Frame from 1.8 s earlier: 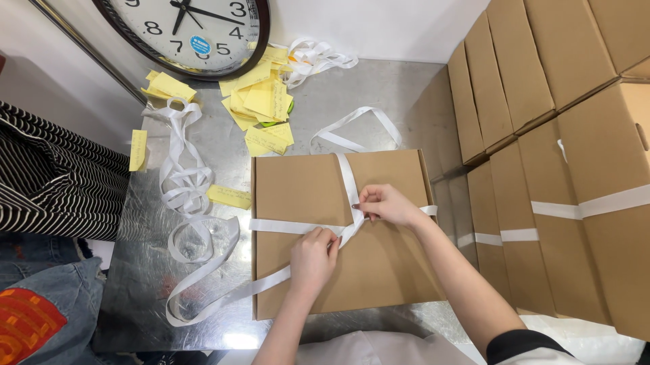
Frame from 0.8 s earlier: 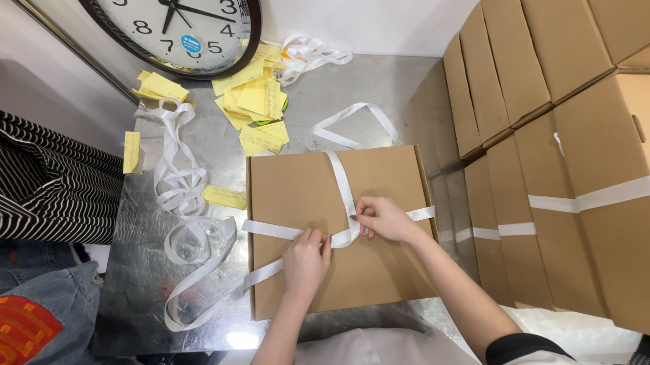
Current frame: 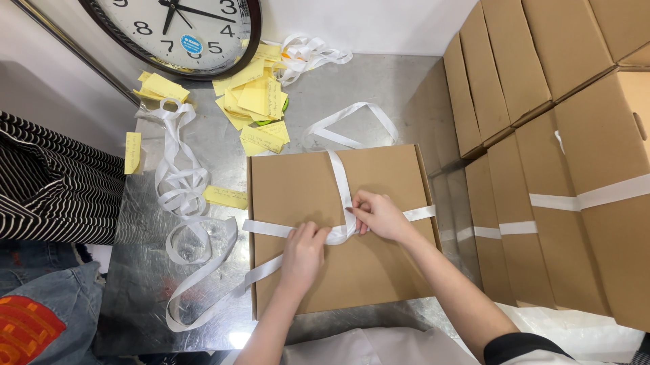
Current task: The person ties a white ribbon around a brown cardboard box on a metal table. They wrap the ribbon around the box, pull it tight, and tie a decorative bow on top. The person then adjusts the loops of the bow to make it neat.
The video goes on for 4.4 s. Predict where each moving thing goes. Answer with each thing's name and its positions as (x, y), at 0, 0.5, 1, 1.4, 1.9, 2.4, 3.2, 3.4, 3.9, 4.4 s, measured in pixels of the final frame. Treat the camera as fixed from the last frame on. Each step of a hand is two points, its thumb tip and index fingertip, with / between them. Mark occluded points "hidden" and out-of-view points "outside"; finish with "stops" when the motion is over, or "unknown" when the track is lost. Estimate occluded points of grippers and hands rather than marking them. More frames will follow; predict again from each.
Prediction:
white ribbon: (346, 230) (338, 223) (333, 222) (331, 220) (327, 214) (327, 213) (326, 211) (324, 210) (322, 211) (320, 223)
left hand: (322, 239)/(327, 233) (316, 231)/(322, 224) (317, 230)/(322, 222) (316, 234)/(326, 220) (316, 236)/(327, 220) (318, 235)/(328, 219) (318, 234)/(326, 219) (316, 234)/(324, 221) (315, 237)/(324, 222) (308, 255)/(316, 230)
right hand: (353, 212)/(353, 212) (350, 192)/(350, 193) (347, 185)/(349, 188) (340, 179)/(342, 180) (332, 171)/(334, 172) (322, 165)/(326, 163) (310, 132)/(313, 130) (316, 148)/(316, 135) (332, 223)/(319, 209) (329, 229)/(317, 213)

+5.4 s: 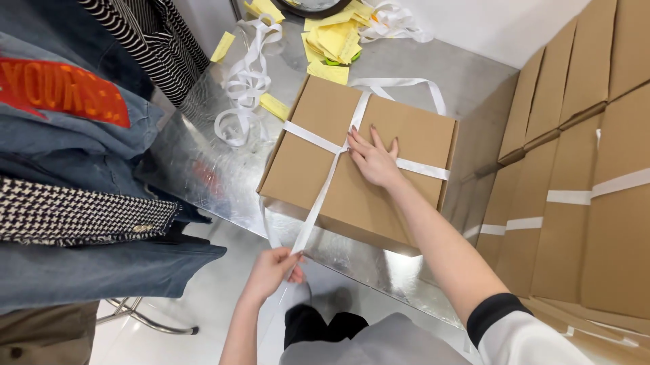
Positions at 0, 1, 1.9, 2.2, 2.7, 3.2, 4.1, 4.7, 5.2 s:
white ribbon: (341, 151) (338, 152) (343, 150) (344, 151) (345, 152) (343, 149) (344, 129) stops
left hand: (298, 254)/(303, 262) (283, 250)/(277, 241) (308, 241)/(307, 249) (312, 241)/(305, 256) (312, 240)/(306, 253) (318, 238)/(307, 250) (267, 121)/(259, 110) (285, 113)/(287, 107) (288, 110)/(292, 109)
right hand: (353, 147)/(347, 135) (348, 153)/(346, 139) (350, 149)/(346, 136) (357, 142)/(346, 135) (358, 141)/(346, 137) (359, 139)/(346, 131) (445, 165)/(471, 161) (437, 154)/(423, 160) (438, 144)/(428, 152)

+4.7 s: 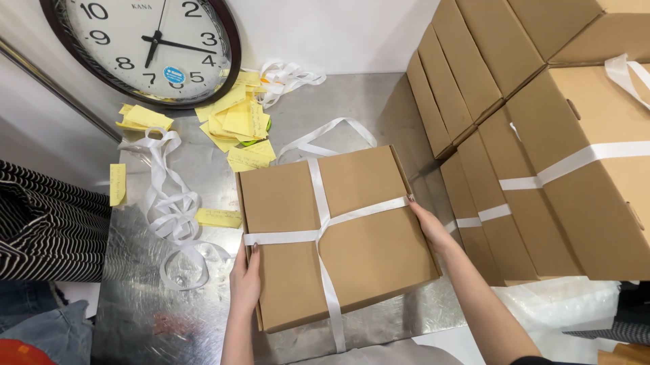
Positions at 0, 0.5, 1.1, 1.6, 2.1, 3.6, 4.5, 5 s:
brown cardboard box: (333, 233) (335, 233) (349, 231) (352, 232) (358, 216) (329, 126) (318, 114) (323, 77)
white ribbon: (323, 228) (323, 228) (345, 229) (345, 221) (342, 186) (343, 160) (324, 174) (323, 151)
left hand: (255, 247)/(247, 233) (258, 246)/(257, 234) (234, 273)/(221, 228) (240, 268)/(250, 228) (268, 251)/(248, 212) (276, 200)/(233, 159) (267, 192)/(222, 160) (251, 171)/(188, 114)
right hand: (410, 201)/(397, 206) (409, 194)/(399, 200) (408, 180)/(407, 203) (409, 169)/(411, 192) (413, 146)/(415, 161) (405, 160)/(402, 157) (355, 185)/(346, 185) (358, 185)/(361, 157)

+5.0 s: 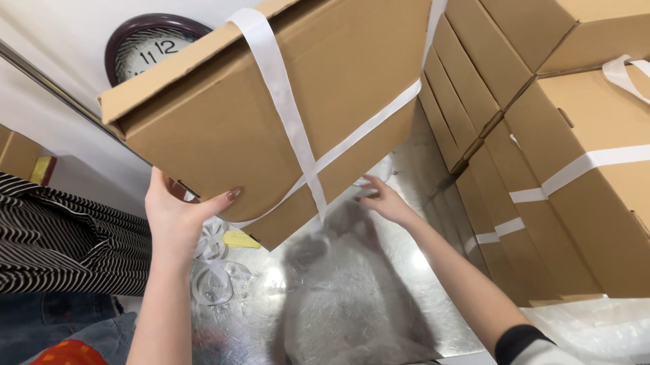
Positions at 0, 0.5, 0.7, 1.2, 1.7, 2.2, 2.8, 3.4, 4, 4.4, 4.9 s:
brown cardboard box: (284, 117) (268, 106) (255, 108) (279, 119) (265, 135) (316, 201) (355, 244) (359, 240) stops
white ribbon: (311, 173) (311, 169) (295, 175) (304, 181) (319, 191) (366, 209) (392, 219) (368, 201) (367, 196) (360, 210) (355, 225)
left hand: (237, 195)/(188, 153) (216, 199)/(161, 154) (213, 197)/(160, 157) (236, 196)/(192, 165) (233, 201)/(196, 186) (271, 238)/(257, 237) (294, 238)/(287, 249) (324, 214)/(300, 181) (350, 217)/(333, 196) (361, 214)/(365, 214) (347, 228)/(371, 217)
right hand: (357, 202)/(362, 176) (324, 191)/(316, 180) (326, 197)/(316, 195) (321, 240)/(319, 232) (388, 272)/(392, 285) (463, 286)/(476, 303) (405, 231)/(438, 249) (364, 203)/(394, 221) (366, 201)/(387, 221) (359, 213)/(379, 235) (401, 222)/(392, 234)

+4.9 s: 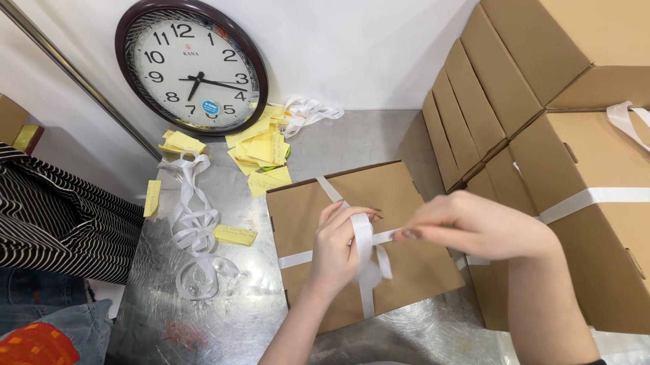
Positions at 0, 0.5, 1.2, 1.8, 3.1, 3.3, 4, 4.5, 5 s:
white ribbon: (364, 231) (358, 230) (367, 231) (344, 222) (350, 214) (355, 211) (346, 207) (342, 220) (342, 216)
left hand: (353, 233)/(378, 225) (356, 217)/(374, 220) (350, 225)/(368, 219) (335, 213)/(349, 219) (340, 204)/(357, 205) (347, 199)/(363, 200) (345, 189)/(361, 171) (340, 187)/(351, 166) (317, 200)/(321, 179)
right hand: (414, 233)/(401, 244) (362, 220)/(337, 199) (362, 163)/(353, 175) (380, 101)/(381, 138) (412, 22)/(391, 81) (408, 23)/(392, 87) (331, 190)/(295, 165) (351, 224)/(338, 217) (355, 147)/(354, 162)

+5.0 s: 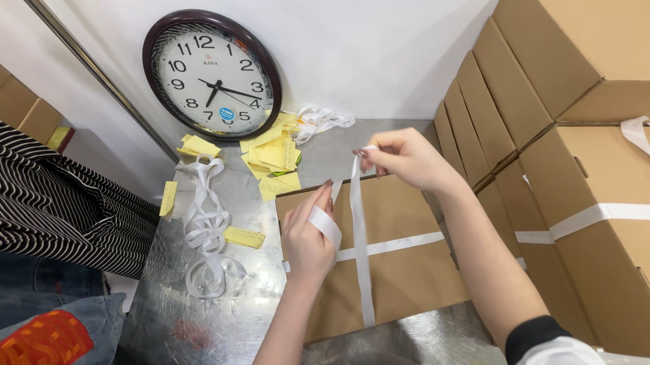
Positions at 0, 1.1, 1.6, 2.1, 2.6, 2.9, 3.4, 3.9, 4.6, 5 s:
white ribbon: (350, 221) (335, 225) (318, 225) (320, 226) (316, 228) (319, 229) (320, 234) (327, 236) (336, 246) (342, 249)
left hand: (327, 204)/(331, 185) (351, 215)/(348, 203) (316, 214)/(319, 225) (314, 218)/(318, 232) (310, 224)/(314, 231) (315, 228)/(320, 236) (312, 237)/(319, 251) (324, 236)/(331, 255) (324, 243)/(325, 258) (321, 264)/(315, 278)
right hand: (365, 154)/(364, 169) (311, 97)/(319, 118) (301, 168)/(296, 162) (335, 238)/(323, 212) (327, 233)/(325, 199) (319, 230)/(317, 229) (329, 230)/(305, 205) (330, 233)/(316, 232) (375, 216)/(367, 217) (387, 193)/(392, 198)

